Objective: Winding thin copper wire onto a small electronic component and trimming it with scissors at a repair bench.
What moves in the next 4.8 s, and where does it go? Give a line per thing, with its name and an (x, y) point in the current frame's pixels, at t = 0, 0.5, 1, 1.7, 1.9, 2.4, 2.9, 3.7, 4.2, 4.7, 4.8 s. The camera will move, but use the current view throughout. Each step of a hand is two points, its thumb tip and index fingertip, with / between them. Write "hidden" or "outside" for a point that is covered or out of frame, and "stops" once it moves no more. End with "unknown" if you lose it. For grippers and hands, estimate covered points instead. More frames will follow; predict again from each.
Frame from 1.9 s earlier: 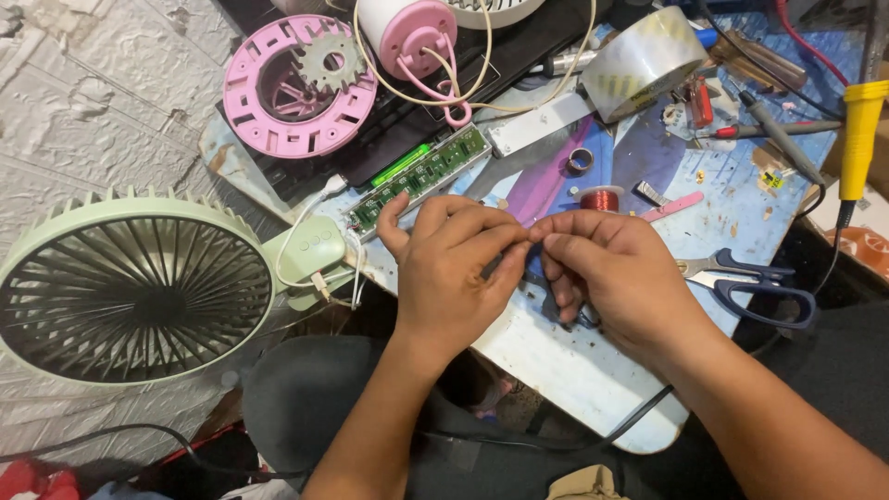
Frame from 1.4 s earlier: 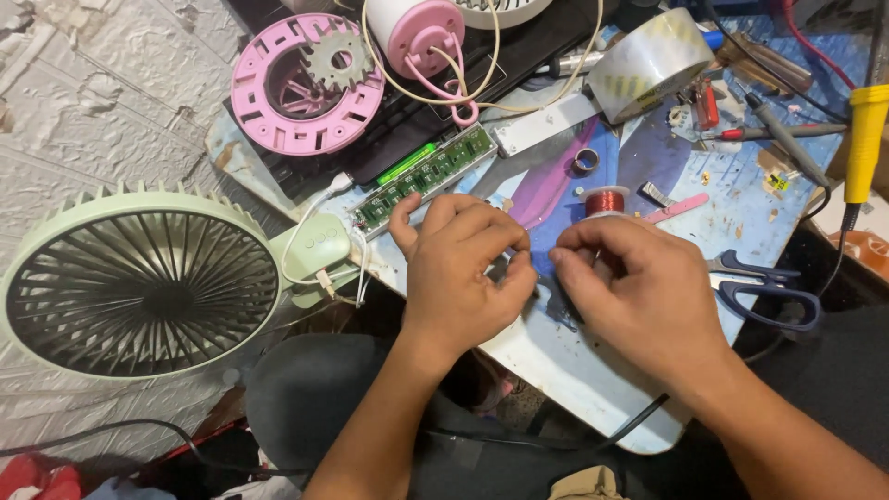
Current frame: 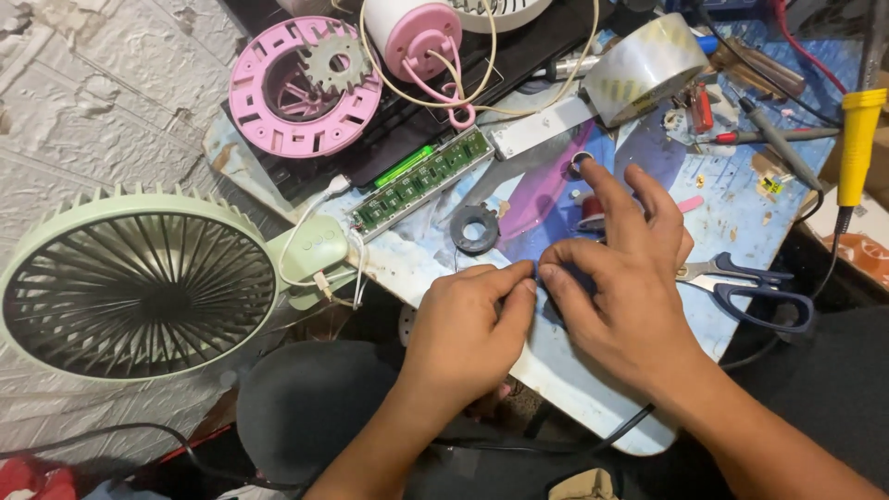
left hand: (527, 286)/(537, 269) (521, 281)/(522, 256) (520, 263)/(526, 241) (524, 265)/(530, 259) (523, 264)/(526, 259) (518, 267)/(520, 248) (529, 261)/(531, 253) (523, 269)/(525, 256) (523, 269)/(526, 271) (518, 272)/(519, 273) (515, 273)/(518, 273)
right hand: (548, 268)/(547, 275) (543, 268)/(543, 277) (550, 268)/(546, 271) (554, 265)/(549, 257) (545, 262)/(547, 261) (555, 259)/(546, 266) (552, 262)/(543, 265) (549, 263)/(542, 268) (552, 263)/(542, 276) (557, 273)/(552, 271) (585, 265)/(578, 253)

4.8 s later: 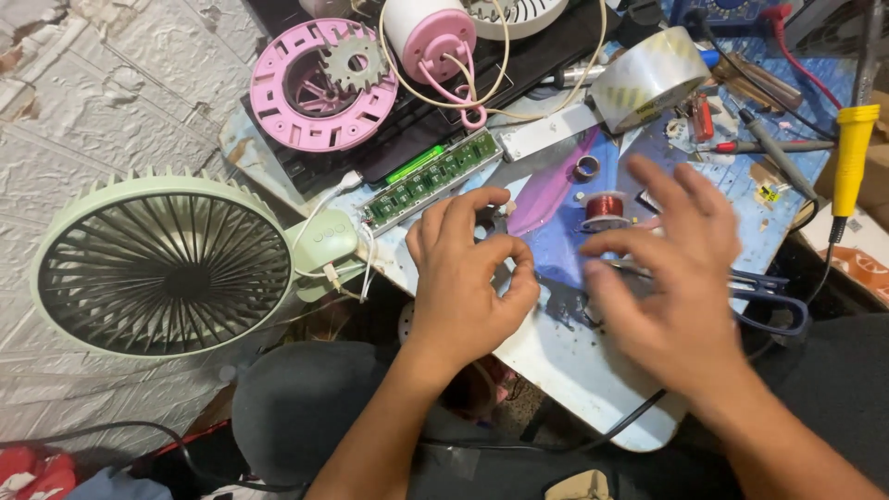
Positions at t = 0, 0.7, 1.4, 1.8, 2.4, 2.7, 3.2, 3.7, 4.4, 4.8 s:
black bobbin wound with copper wire: (490, 222) (490, 222) (490, 222) (490, 222) (490, 222) (490, 222) (494, 238) (506, 215) (577, 219) (582, 212)
left hand: (520, 274)/(523, 275) (526, 262)/(534, 265) (510, 271)/(524, 234) (496, 264)/(489, 203) (467, 275)/(474, 197) (452, 242)/(468, 189) (499, 259)/(485, 195) (492, 236)/(472, 175) (499, 253)/(493, 184) (489, 255)/(484, 182)
right hand: (589, 268)/(582, 256) (657, 333)/(648, 304) (648, 314)/(643, 292) (602, 295)/(603, 275) (515, 297)/(523, 234) (514, 265)/(521, 258) (526, 264)/(527, 258) (526, 266)/(528, 260) (541, 252)/(540, 249) (545, 251)/(547, 247)

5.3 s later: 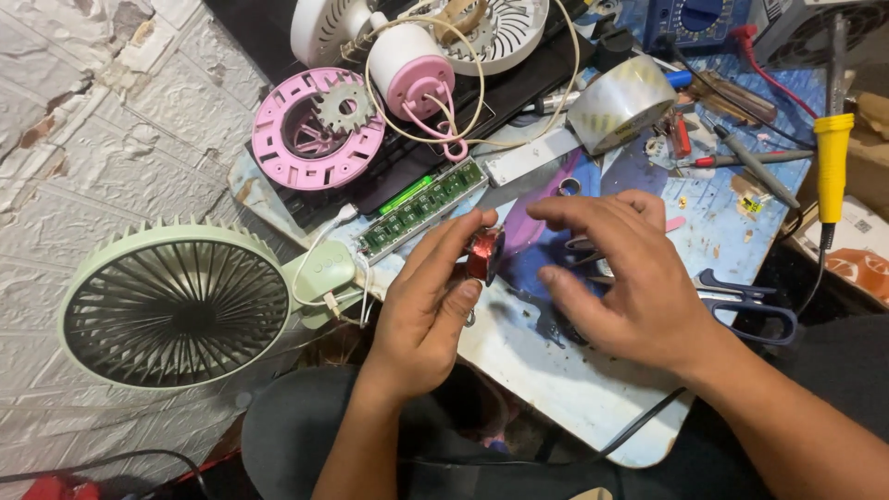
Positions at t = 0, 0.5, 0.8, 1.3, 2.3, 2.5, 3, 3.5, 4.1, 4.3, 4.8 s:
black bobbin wound with copper wire: (483, 256) (505, 273) (515, 282) (513, 287) (507, 271) (488, 255) (441, 239) (441, 230) (494, 260) (518, 272) (545, 295)
left hand: (471, 281)/(478, 217) (490, 293)/(511, 237) (495, 303)/(523, 250) (500, 310)/(515, 246) (509, 300)/(480, 246) (495, 286)/(456, 232) (459, 266)/(401, 216) (454, 256)/(406, 204) (490, 284)/(492, 230) (509, 295)/(514, 243) (515, 321)/(542, 264)
right hand: (543, 272)/(531, 215) (537, 264)/(536, 259) (542, 257)/(536, 254) (541, 253)/(528, 249) (523, 291)/(514, 281) (514, 309)/(515, 289) (518, 301)/(514, 279) (525, 292)/(528, 286) (545, 280)/(541, 278) (555, 270)/(547, 271) (564, 251)/(560, 253)

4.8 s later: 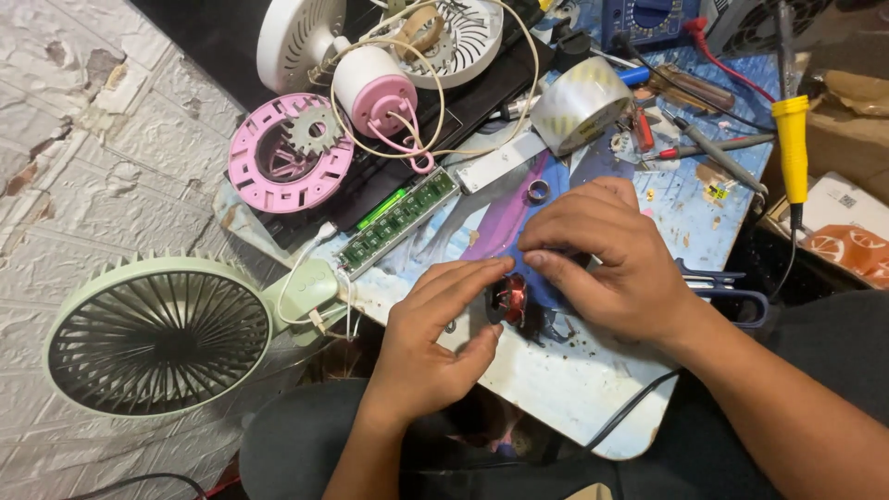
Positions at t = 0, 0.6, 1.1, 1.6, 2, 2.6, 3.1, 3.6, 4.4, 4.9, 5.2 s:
black bobbin wound with copper wire: (510, 299) (499, 295) (470, 260) (450, 247) (449, 253) (440, 260) (456, 269) (454, 268) (452, 255) (477, 272) (481, 285)
left hand: (489, 326)/(508, 267) (499, 324)/(490, 258) (475, 297)/(438, 231) (457, 284)/(417, 225) (451, 291)/(412, 229) (436, 295)/(407, 227) (455, 305)/(429, 234) (453, 301)/(426, 234) (464, 286)/(414, 231) (472, 297)/(469, 246) (475, 308)/(483, 248)
right hand: (525, 254)/(524, 256) (516, 268)/(509, 268) (502, 288)/(505, 282) (496, 295)/(495, 291) (499, 302)/(496, 296) (501, 297)/(502, 294) (493, 303)/(497, 290) (496, 296)/(493, 300) (491, 306)/(492, 312) (498, 280)/(497, 284) (501, 280)/(497, 277)

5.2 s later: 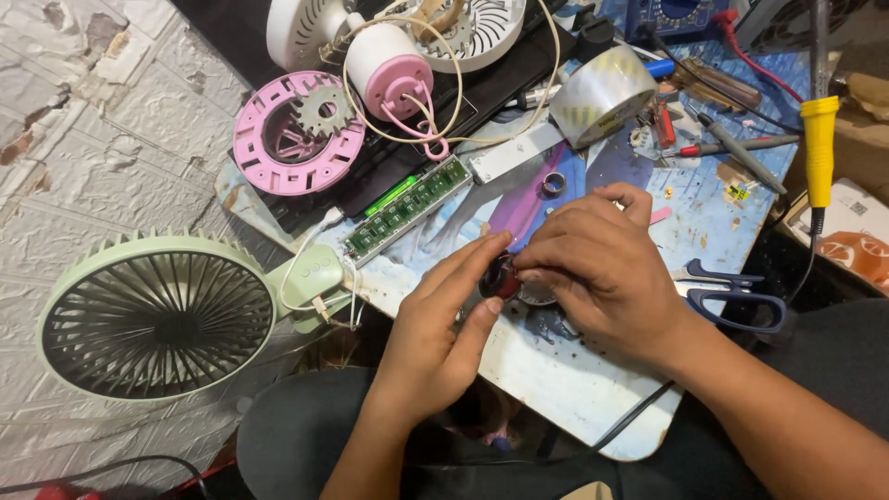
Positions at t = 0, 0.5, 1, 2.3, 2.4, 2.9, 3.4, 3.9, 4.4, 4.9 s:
black bobbin wound with copper wire: (500, 276) (503, 288) (502, 290) (507, 300) (507, 301) (494, 300) (479, 303) (484, 328) (481, 334) (475, 327)
white spool of copper wire: (536, 290) (536, 290) (536, 290) (536, 290) (536, 290) (536, 290) (520, 282) (525, 277) (528, 275) (529, 286)
left hand: (493, 300)/(503, 238) (485, 304)/(504, 242) (483, 306)/(505, 244) (480, 322)/(520, 267) (479, 324)/(522, 270) (485, 320)/(508, 264) (483, 322)/(479, 261) (462, 347)/(489, 288) (466, 352)/(487, 291) (473, 354)/(475, 280)
right hand: (522, 271)/(517, 268) (524, 265)/(520, 257) (535, 260)/(528, 239) (544, 270)/(553, 233) (545, 272)/(552, 236) (553, 254)/(540, 238) (522, 306)/(517, 249) (534, 290)/(525, 246) (539, 287)/(547, 239) (537, 307)/(538, 255)

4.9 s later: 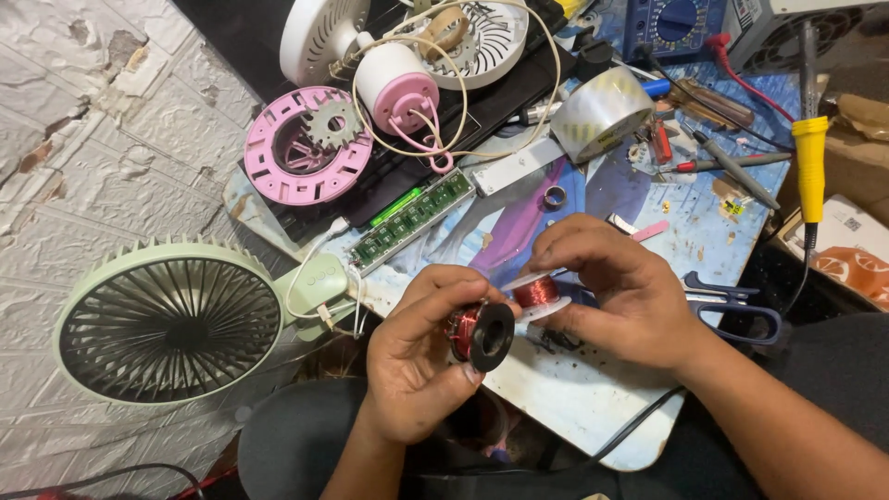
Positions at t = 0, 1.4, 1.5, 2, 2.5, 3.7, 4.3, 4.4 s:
black bobbin wound with copper wire: (482, 335) (494, 330) (493, 331) (471, 326) (452, 323) (463, 318) (481, 286) (485, 280)
white spool of copper wire: (536, 294) (548, 304) (547, 302) (550, 302) (537, 294) (528, 299) (532, 320) (532, 320)
left hand: (479, 361)/(482, 289) (491, 361)/(498, 286) (487, 360)/(497, 285) (461, 359)/(471, 289) (441, 357)/(446, 285) (451, 355)/(462, 276) (487, 320)/(474, 243) (490, 316)/(470, 240)
right hand: (541, 316)/(542, 266) (547, 328)/(593, 308) (543, 325)/(583, 305) (525, 334)/(532, 299) (524, 328)/(524, 299) (523, 291)/(525, 287) (533, 274)/(514, 225) (518, 295)/(497, 239)

